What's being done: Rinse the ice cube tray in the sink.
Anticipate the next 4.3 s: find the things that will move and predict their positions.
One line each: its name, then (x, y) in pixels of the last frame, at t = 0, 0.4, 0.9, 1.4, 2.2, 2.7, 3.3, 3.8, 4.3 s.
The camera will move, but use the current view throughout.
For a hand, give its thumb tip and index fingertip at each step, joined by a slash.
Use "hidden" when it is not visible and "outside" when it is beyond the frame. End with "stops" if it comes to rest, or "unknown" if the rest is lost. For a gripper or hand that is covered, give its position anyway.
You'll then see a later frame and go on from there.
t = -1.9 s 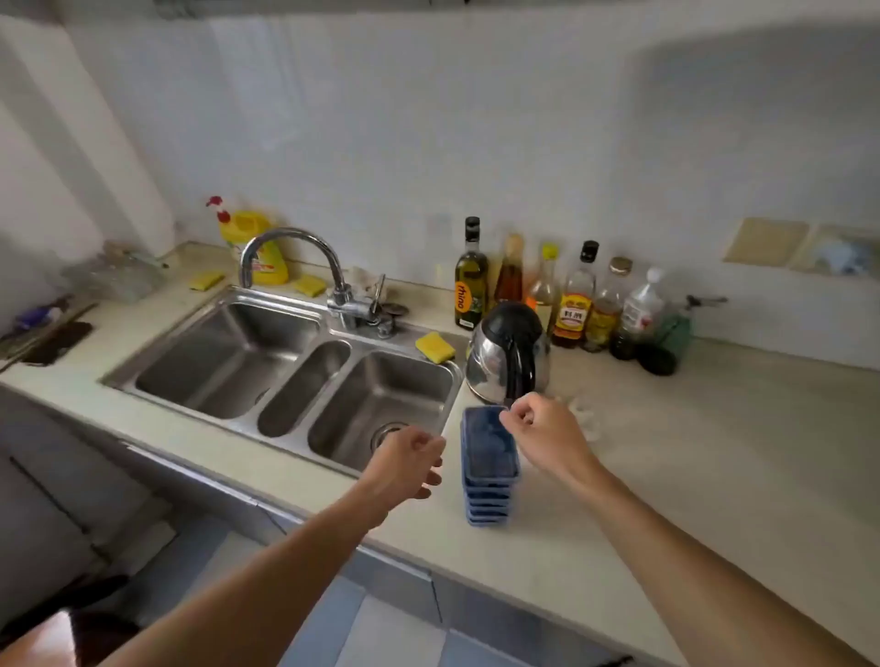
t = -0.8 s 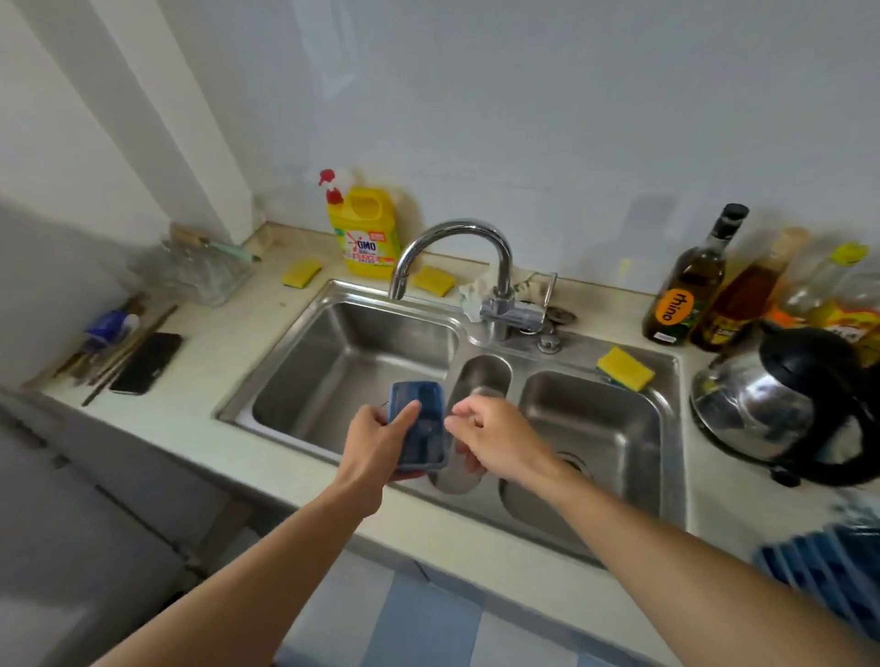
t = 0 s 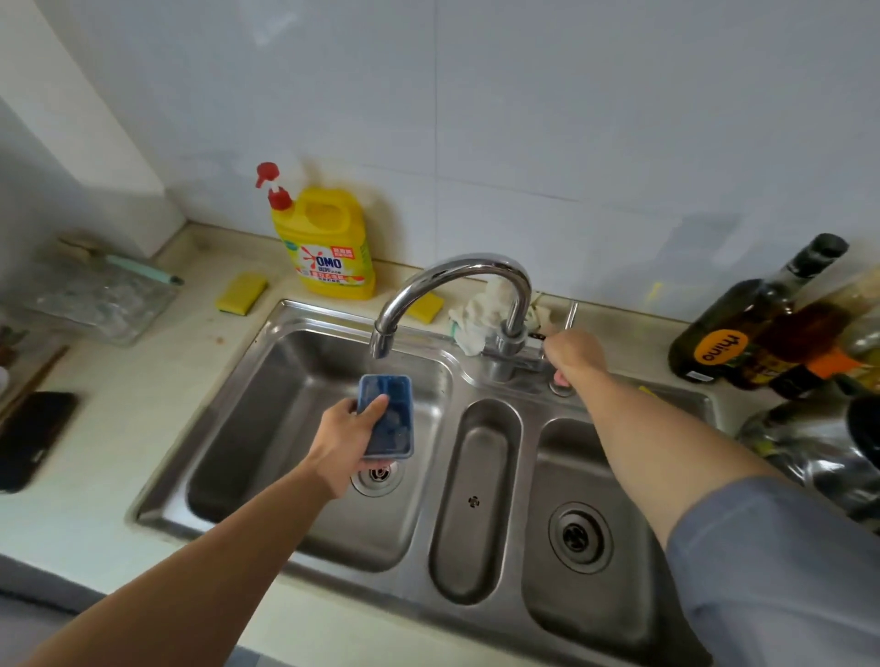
blue ice cube tray: (385, 417) (386, 399) (389, 385) (378, 393) (388, 396) (379, 388) (382, 397) (389, 412) (389, 405)
clear plastic tray lid: (385, 414) (385, 395) (386, 382) (379, 387) (390, 391) (376, 384) (458, 470) (500, 599) (492, 608)
left hand: (385, 400)/(381, 407) (385, 382)/(385, 387) (389, 370)/(389, 375) (373, 354)/(398, 380) (388, 359)/(399, 379) (373, 344)/(380, 379) (401, 372)/(396, 381) (394, 392)/(391, 387) (381, 379)/(382, 379)
right hand: (555, 335)/(552, 357) (562, 351)/(559, 359) (388, 381)/(408, 375) (361, 389)/(380, 375) (387, 369)/(387, 382) (382, 370)/(378, 388) (451, 515)/(482, 485) (539, 627)/(526, 558) (474, 534)/(489, 500)

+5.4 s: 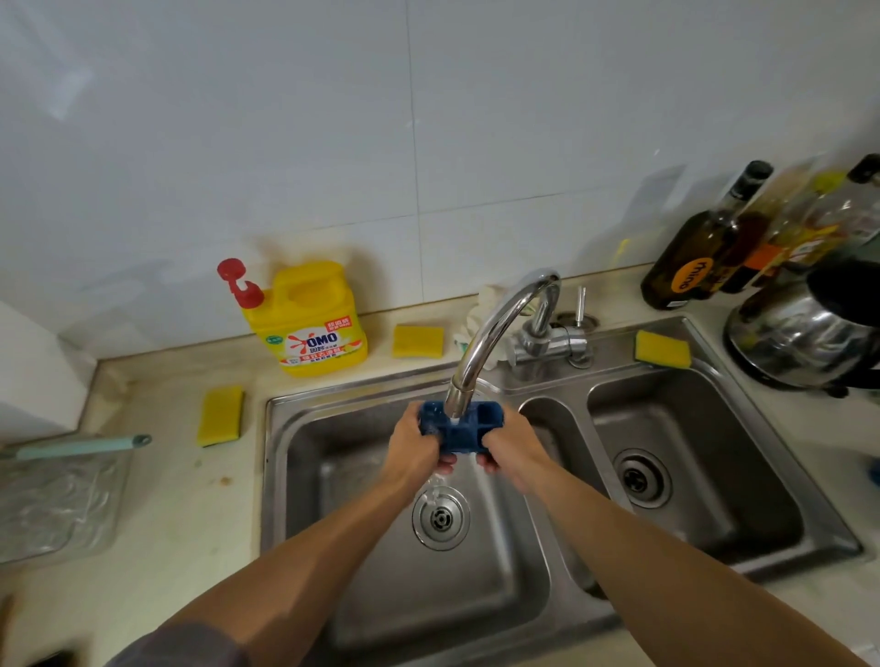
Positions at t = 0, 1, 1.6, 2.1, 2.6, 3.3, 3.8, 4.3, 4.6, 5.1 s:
blue ice cube tray: (461, 426) (445, 423) (441, 424) (475, 430) (481, 410) (457, 412) (438, 420) (446, 423) (479, 414) (444, 417)
left hand: (440, 431)/(441, 414) (445, 425)/(430, 413) (430, 421)/(437, 407) (463, 425)/(471, 428) (460, 436)/(467, 433) (430, 414)/(437, 407) (417, 396)/(425, 393) (420, 422)/(436, 427) (458, 436)/(472, 418) (417, 413)/(430, 394)
right hand: (489, 435)/(468, 422) (470, 438)/(463, 429) (450, 424)/(449, 424) (485, 429)/(478, 428) (492, 412)/(491, 399) (470, 415)/(481, 399) (473, 439)/(461, 439) (476, 414)/(477, 419) (509, 404)/(507, 406) (469, 448)/(470, 420)

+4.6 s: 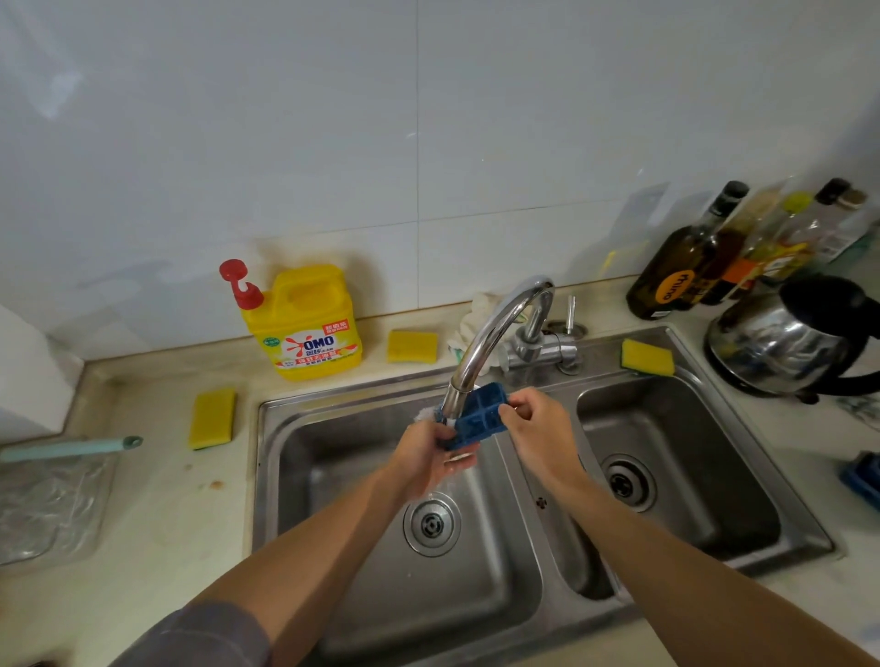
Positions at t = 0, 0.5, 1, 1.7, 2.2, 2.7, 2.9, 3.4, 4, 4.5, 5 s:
blue ice cube tray: (474, 417) (441, 419) (435, 432) (454, 436) (468, 444) (458, 422) (467, 420) (454, 439) (497, 431) (518, 460) (693, 363)
left hand: (454, 438)/(467, 420) (414, 415)/(427, 396) (417, 445)/(424, 434) (409, 402)/(441, 422) (423, 403)/(453, 424) (429, 428)/(447, 421) (431, 410)/(443, 403) (415, 429)/(429, 423) (437, 455)/(444, 468) (462, 478)/(461, 491) (520, 476)/(524, 490)
right hand: (504, 407)/(502, 408) (465, 449)/(466, 423) (462, 413)/(460, 419) (484, 417)/(473, 429) (497, 419)/(484, 436) (502, 394)/(482, 403) (506, 396)/(487, 413) (492, 412)/(471, 436) (501, 450)/(512, 447) (524, 482)/(533, 464) (699, 399)/(713, 377)

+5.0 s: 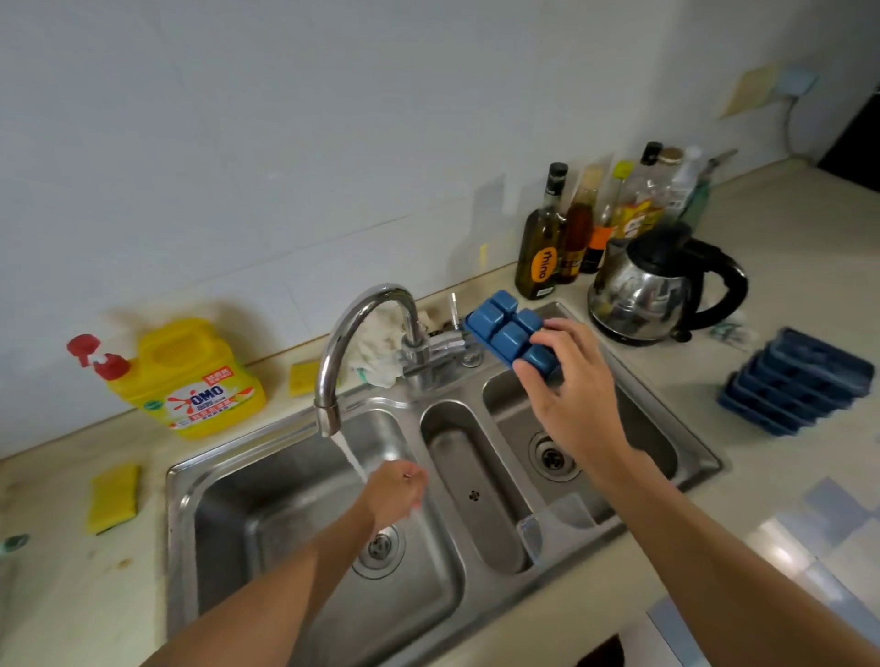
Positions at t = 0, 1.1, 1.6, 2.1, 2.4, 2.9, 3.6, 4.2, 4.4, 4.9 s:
blue ice cube tray: (512, 333) (654, 384) (649, 367) (723, 394) (745, 440) stops
blue ice cube tray: (820, 367) (820, 367) (820, 367) (820, 367) (784, 361) (785, 364) (535, 414) (357, 465) stops
clear plastic tray lid: (824, 359) (824, 359) (824, 359) (824, 359) (793, 354) (798, 356) (549, 405) (358, 456) (359, 459) (367, 463)
left hand: (419, 475)/(425, 488) (598, 416)/(593, 409) (605, 370)/(609, 351) (680, 371)/(690, 375) (703, 410)/(708, 413) (708, 417)/(694, 414) (526, 401)/(549, 400) (318, 434)/(365, 450) (324, 431)/(360, 455) (328, 433)/(354, 465)
right hand: (520, 363)/(532, 341) (666, 400)/(662, 385) (666, 353)/(669, 346) (793, 326)/(779, 323) (819, 374)/(813, 335) (837, 384)/(820, 349) (576, 444)/(548, 409) (346, 467)/(346, 455) (347, 462)/(352, 460) (360, 451)/(361, 453)

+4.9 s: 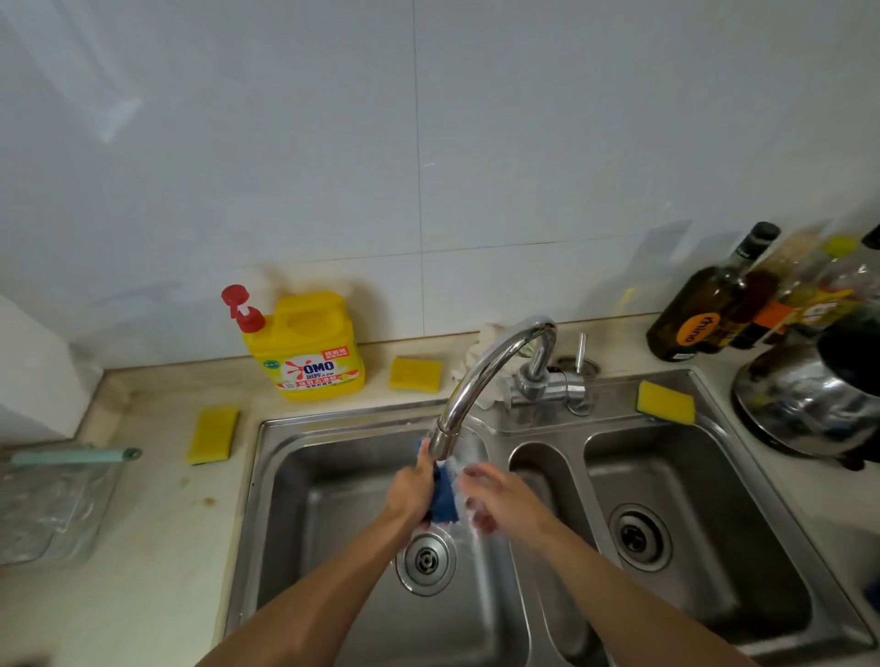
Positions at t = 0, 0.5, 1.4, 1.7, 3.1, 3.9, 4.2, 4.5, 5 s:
blue ice cube tray: (440, 488) (422, 473) (428, 485) (425, 477) (447, 475) (443, 463) (444, 458) (434, 462) (447, 475)
clear plastic tray lid: (463, 495) (552, 488) (643, 648) (649, 651) hidden hidden hidden hidden hidden
left hand: (426, 445)/(443, 486) (424, 438)/(428, 472) (424, 455)/(439, 488) (418, 449)/(434, 479) (431, 493)/(437, 467) (419, 468)/(424, 450) (432, 455)/(427, 447) (417, 466)/(416, 447) (424, 453)/(444, 470)
right hand: (459, 479)/(458, 480) (558, 529)/(563, 495) (690, 659)/(642, 576) (626, 591)/(605, 524) (453, 440)/(456, 461) (462, 424)/(446, 455) (463, 422)/(437, 455) (452, 428)/(436, 464) (462, 418)/(460, 465)

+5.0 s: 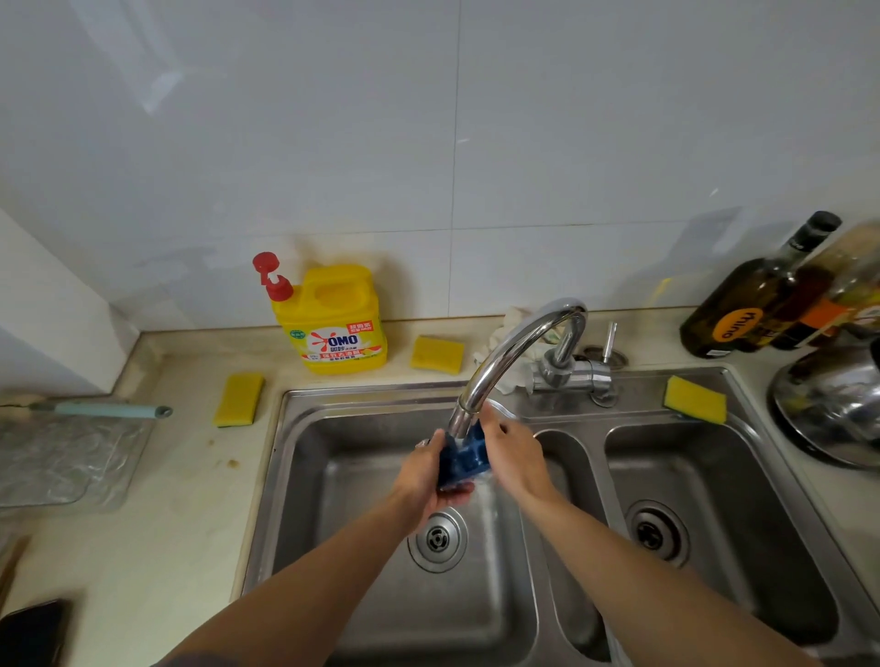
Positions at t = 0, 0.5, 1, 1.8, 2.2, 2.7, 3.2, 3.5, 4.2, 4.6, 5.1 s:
blue ice cube tray: (463, 457) (454, 453) (452, 461) (457, 455) (447, 455) (457, 443) (448, 446) (445, 448) (450, 443) (469, 447) (461, 453)
left hand: (442, 432)/(462, 450) (425, 440)/(435, 444) (423, 451)/(438, 447) (446, 471)/(454, 464) (431, 459)/(446, 453) (429, 450)/(439, 429) (437, 444)/(433, 418) (436, 453)/(416, 432) (434, 446)/(448, 445) (464, 455)/(467, 436) (440, 460)/(456, 432)
right hand: (484, 400)/(478, 446) (478, 447)/(469, 447) (476, 447)/(466, 453) (471, 468)/(482, 424) (477, 463)/(464, 440) (472, 455)/(465, 457) (472, 453)/(474, 451) (475, 461)/(467, 462) (461, 467)/(458, 459) (471, 443)/(464, 443) (476, 446)/(472, 431)

